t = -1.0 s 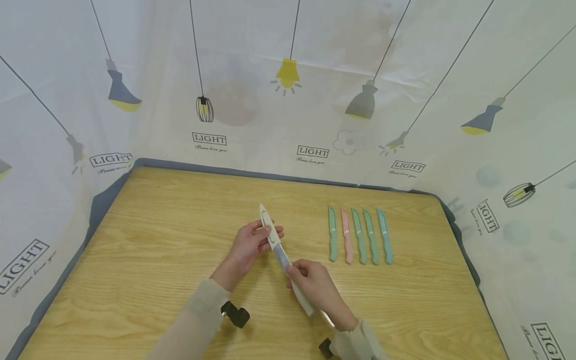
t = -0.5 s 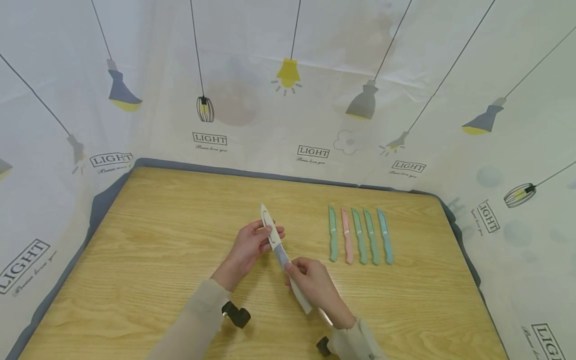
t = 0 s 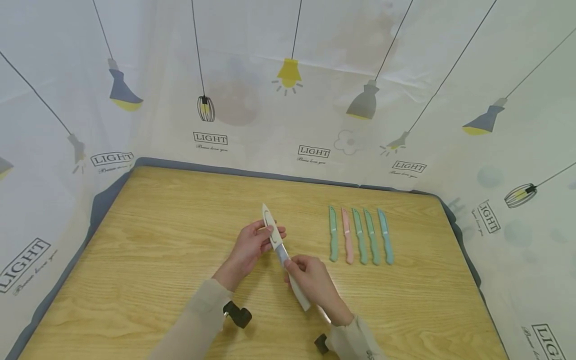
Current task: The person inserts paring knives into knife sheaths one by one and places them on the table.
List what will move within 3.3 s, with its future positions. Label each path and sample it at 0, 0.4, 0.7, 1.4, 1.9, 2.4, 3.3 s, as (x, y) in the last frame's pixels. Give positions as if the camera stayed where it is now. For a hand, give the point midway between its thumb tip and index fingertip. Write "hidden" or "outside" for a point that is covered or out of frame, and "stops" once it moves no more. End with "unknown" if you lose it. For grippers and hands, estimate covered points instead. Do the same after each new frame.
white paring knife: (292, 275) (290, 272) (291, 271) (289, 269) (287, 268) stops

